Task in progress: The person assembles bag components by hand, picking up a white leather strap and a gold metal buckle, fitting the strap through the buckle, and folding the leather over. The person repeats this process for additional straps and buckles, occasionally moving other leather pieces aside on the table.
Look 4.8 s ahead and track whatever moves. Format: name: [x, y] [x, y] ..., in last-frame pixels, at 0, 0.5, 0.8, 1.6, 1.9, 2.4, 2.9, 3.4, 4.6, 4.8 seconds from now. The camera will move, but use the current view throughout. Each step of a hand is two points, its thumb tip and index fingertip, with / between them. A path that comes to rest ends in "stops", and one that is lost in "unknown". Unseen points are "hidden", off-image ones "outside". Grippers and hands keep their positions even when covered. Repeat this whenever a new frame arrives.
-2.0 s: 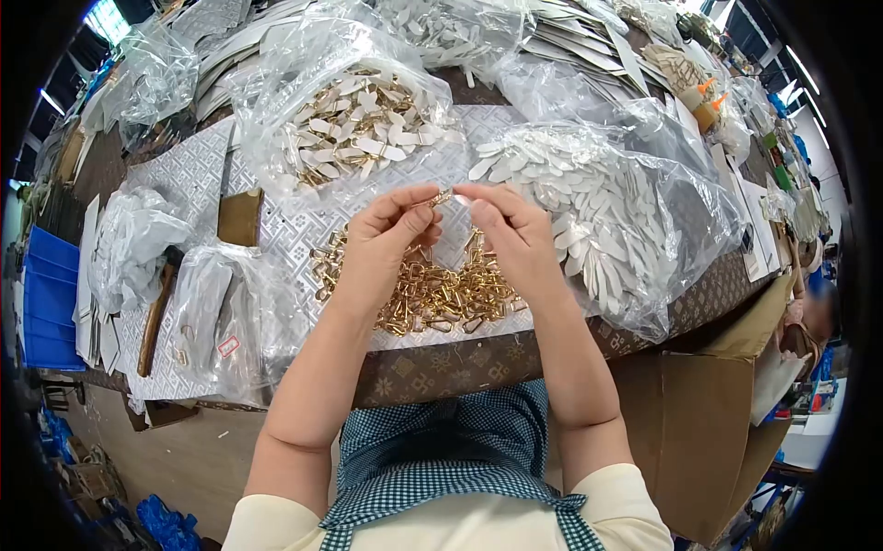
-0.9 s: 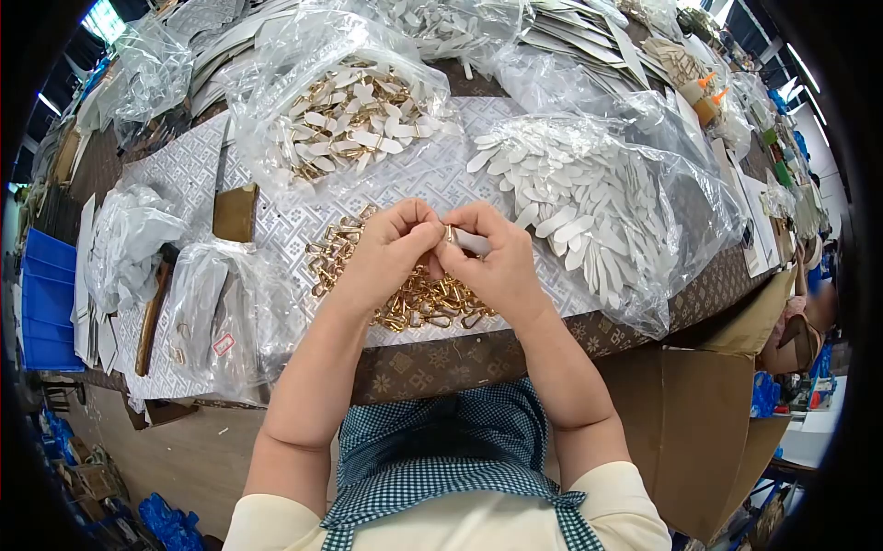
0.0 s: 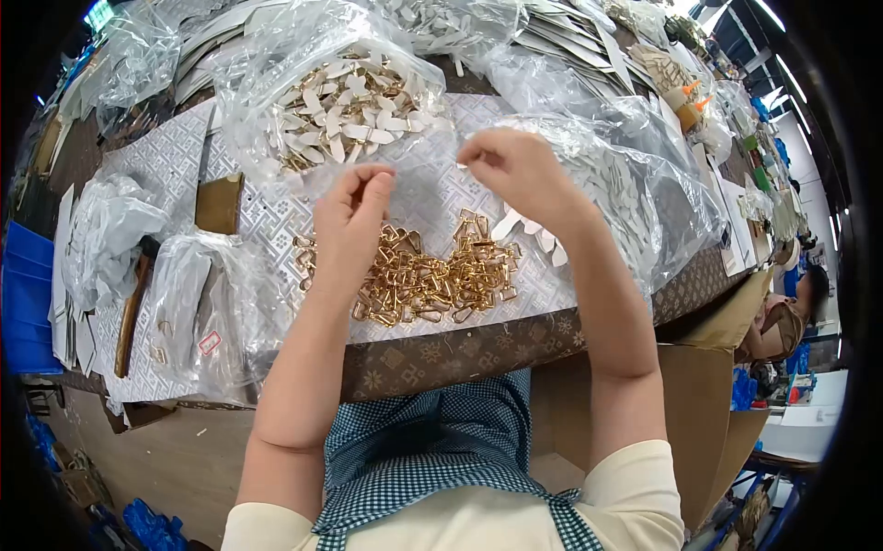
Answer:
white leather strap: hidden [534, 218] [495, 189] [446, 208] [453, 208] [461, 226] [436, 214] hidden hidden hidden
gold metal buckle: hidden hidden [423, 195] [431, 201] [445, 204] [441, 223] [437, 211] hidden hidden hidden
white leather strap: hidden hidden hidden hidden hidden hidden hidden hidden [536, 213] [482, 205]
pile of gold metal buckles: [411, 273] [411, 273] [411, 273] [411, 273] [411, 273] [411, 273] [411, 273] [411, 273] [460, 255] [446, 253]
left hand: [383, 177]/[388, 176] [469, 250]/[460, 241] [414, 189]/[422, 195] [418, 194]/[421, 181] [434, 206]/[435, 197] [428, 220]/[429, 224] [410, 207]/[413, 214] [331, 203]/[321, 184] [444, 227]/[437, 213] [426, 204]/[426, 196]
right hand: [476, 171]/[466, 159] [517, 212]/[515, 205] [502, 183]/[481, 193] [453, 211]/[447, 206] [464, 207]/[456, 193] [437, 238]/[440, 208] [437, 214]/[434, 207] [421, 151]/[427, 115] [526, 215]/[529, 209] [494, 209]/[492, 204]

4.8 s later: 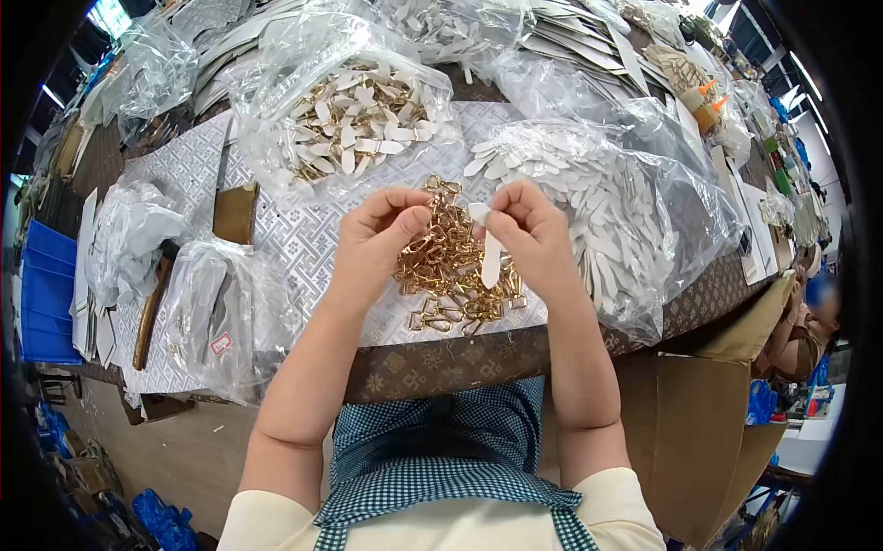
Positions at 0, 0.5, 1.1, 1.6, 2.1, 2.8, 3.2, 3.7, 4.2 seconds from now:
white leather strap: [481, 214] [456, 223] [454, 233] [465, 242] [461, 240] hidden hidden hidden hidden
gold metal buckle: [425, 211] [429, 212] [449, 231] [451, 238] [455, 236] hidden hidden hidden hidden
white leather strap: [491, 259] [455, 280] [455, 280] [455, 280] [455, 280] [455, 280] [435, 265] [495, 207] [479, 216]
gold metal buckle: hidden hidden hidden hidden hidden hidden hidden [413, 213] [402, 197]
left hand: [425, 213]/[426, 205] [420, 222]/[425, 203] [433, 229]/[435, 230] [432, 232]/[433, 239] [426, 227]/[429, 232] [420, 239]/[410, 222] [417, 242]/[406, 242] [419, 221]/[419, 210] [397, 200]/[399, 190]
right hand: [493, 217]/[491, 212] [464, 228]/[468, 219] [460, 234]/[458, 222] [452, 249]/[447, 227] [454, 243]/[453, 230] [438, 206]/[445, 186] [444, 267]/[457, 261] [493, 196]/[475, 199] [485, 205]/[468, 200]

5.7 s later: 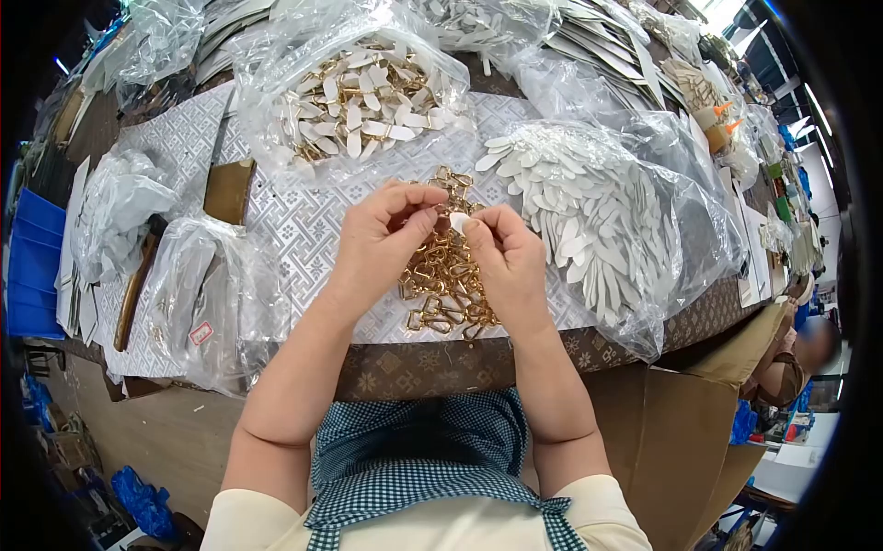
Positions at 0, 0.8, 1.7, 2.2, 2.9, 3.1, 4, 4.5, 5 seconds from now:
white leather strap: [462, 223] [513, 202] [457, 225] [470, 248] [449, 222] hidden hidden hidden hidden
gold metal buckle: [443, 211] [457, 224] [450, 215] [447, 234] [445, 219] hidden hidden hidden hidden
white leather strap: hidden hidden hidden hidden hidden hidden [547, 213] [463, 208] [457, 218]
gold metal buckle: hidden hidden hidden hidden hidden hidden hidden [436, 199] [451, 216]
left hand: [428, 212]/[439, 199] [455, 236]/[460, 213] [442, 205]/[443, 201] [440, 218]/[439, 227] [410, 194]/[413, 203] [370, 165]/[375, 165] [469, 242]/[467, 232] [424, 190]/[431, 186] [440, 207]/[449, 200]
right hand: [469, 223]/[469, 232] [523, 200]/[508, 208] [466, 228]/[466, 225] [436, 255]/[446, 215] [435, 218]/[442, 200] [435, 140]/[444, 118] [547, 227]/[542, 213] [465, 220]/[469, 205] [466, 224]/[471, 210]

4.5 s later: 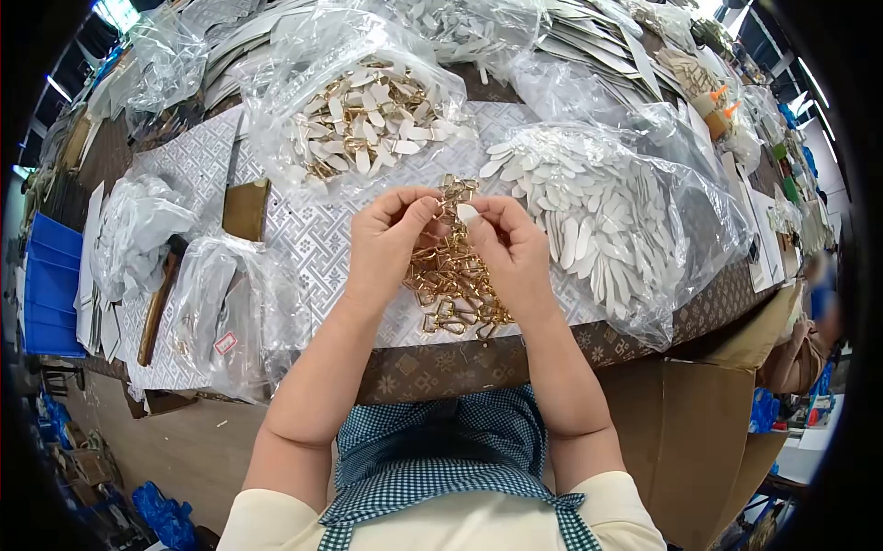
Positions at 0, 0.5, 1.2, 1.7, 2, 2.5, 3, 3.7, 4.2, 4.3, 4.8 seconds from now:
white leather strap: [468, 214] [462, 224] [476, 244] [475, 248] [476, 247] [461, 228] [506, 204] [460, 242] [464, 246] [465, 245] [465, 231]
gold metal buckle: [441, 207] [457, 222] [457, 237] [461, 243] [463, 245] [469, 236] [514, 236] [473, 267] [472, 274] [472, 273] [461, 232]
left hand: [430, 199]/[436, 195] [446, 214]/[454, 207] [448, 225]/[445, 239] [439, 234]/[434, 244] [441, 236]/[436, 246] [433, 212]/[437, 221] [433, 209]/[438, 214] [440, 219]/[446, 228] [437, 217]/[450, 229] [436, 217]/[449, 224] [439, 218]/[451, 209]
right hand: [471, 224]/[473, 210] [472, 229]/[475, 215] [446, 251]/[456, 224] [459, 253]/[459, 233] [456, 258]/[460, 233] [464, 247]/[459, 227] [526, 209]/[482, 204] [478, 230]/[446, 244] [484, 237]/[446, 243] [482, 241]/[450, 240] [477, 243]/[483, 210]

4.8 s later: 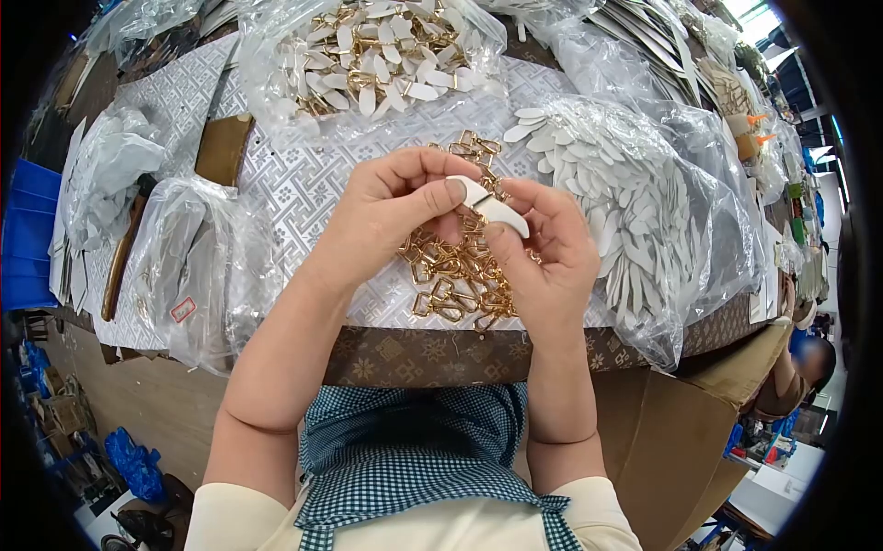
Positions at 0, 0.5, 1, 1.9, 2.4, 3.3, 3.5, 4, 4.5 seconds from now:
white leather strap: [487, 205] [502, 217] [502, 214] [503, 220] [491, 208] [473, 210] [578, 180] [514, 198] [491, 207]
gold metal buckle: [481, 205] [502, 218] [493, 214] [468, 226] [485, 220] [476, 214] [372, 178] [463, 198] [448, 204]
left hand: [458, 184]/[473, 174] [468, 200]/[483, 193] [464, 194]/[480, 187] [466, 201]/[472, 211] [488, 230]/[494, 200] [477, 214]/[473, 194] [376, 129]/[377, 133] [465, 183]/[481, 178] [471, 205]/[475, 195]
right hand: [498, 222]/[512, 183] [544, 215]/[522, 204] [519, 241]/[522, 202] [544, 209]/[513, 214] [495, 221]/[506, 211] [497, 222]/[508, 213] [581, 199]/[582, 194] [532, 214]/[527, 190] [501, 220]/[509, 205]

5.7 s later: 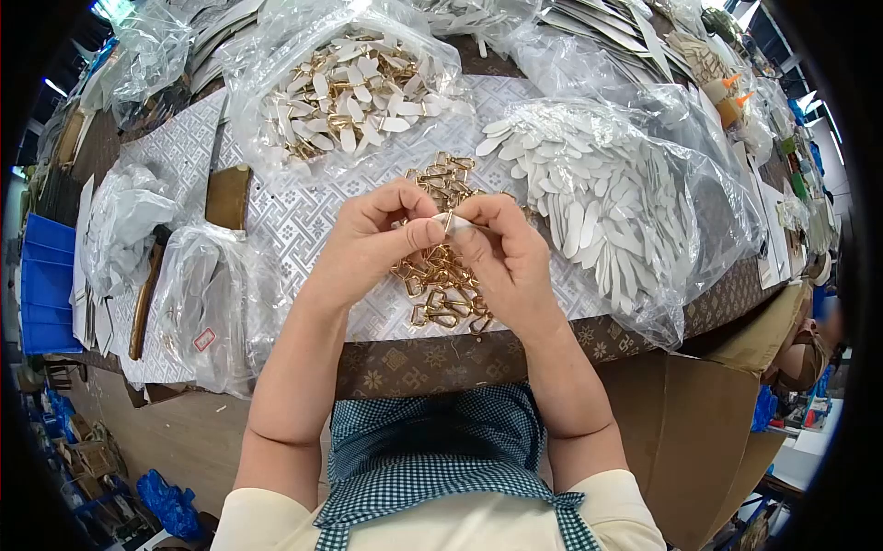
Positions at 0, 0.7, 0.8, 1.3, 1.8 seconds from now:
left hand: [440, 227]/[433, 224] [430, 213]/[426, 220] [420, 198]/[418, 198] [406, 220]/[397, 211] [406, 239]/[400, 230]
right hand: [454, 236]/[457, 219] [443, 237]/[450, 214] [439, 220]/[444, 198] [502, 133]/[497, 111] [587, 234]/[597, 225]

